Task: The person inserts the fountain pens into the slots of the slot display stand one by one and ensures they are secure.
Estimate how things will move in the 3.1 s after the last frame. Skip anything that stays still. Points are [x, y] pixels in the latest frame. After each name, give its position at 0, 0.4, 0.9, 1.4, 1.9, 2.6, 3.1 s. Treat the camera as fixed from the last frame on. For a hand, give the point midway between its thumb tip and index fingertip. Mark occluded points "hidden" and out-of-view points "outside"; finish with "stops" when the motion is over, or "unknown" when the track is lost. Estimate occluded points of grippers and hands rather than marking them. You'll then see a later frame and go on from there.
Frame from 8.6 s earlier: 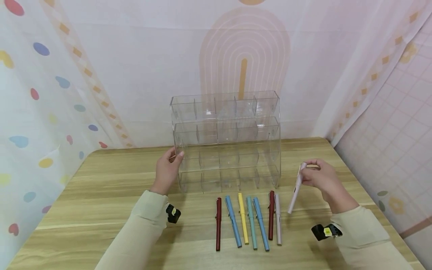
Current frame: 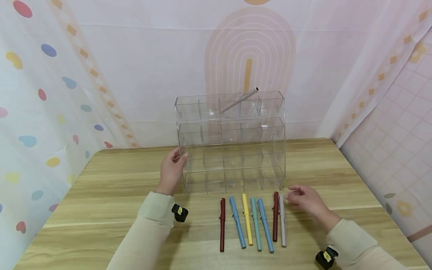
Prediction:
pale pink fountain pen: [283, 221] [283, 221] [282, 220] [285, 220] [285, 219] [286, 213] [292, 199]
right hand: [277, 191] [271, 196] [269, 199] [268, 199] [269, 198] [275, 189] [283, 174]

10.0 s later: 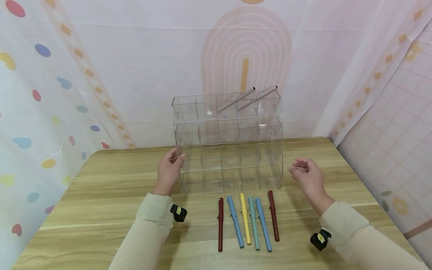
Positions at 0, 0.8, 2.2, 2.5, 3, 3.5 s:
dark red fountain pen: [273, 215] [273, 215] [274, 216] [275, 215] [277, 212] [279, 197]
right hand: [281, 163] [267, 191] [257, 197] [257, 196] [263, 189] [268, 173]

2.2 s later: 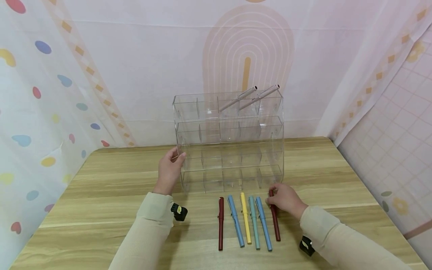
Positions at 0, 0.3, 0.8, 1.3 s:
dark red fountain pen: [275, 215] [275, 215] [278, 212] [280, 197]
right hand: [258, 196] [258, 196] [263, 189] [269, 173]

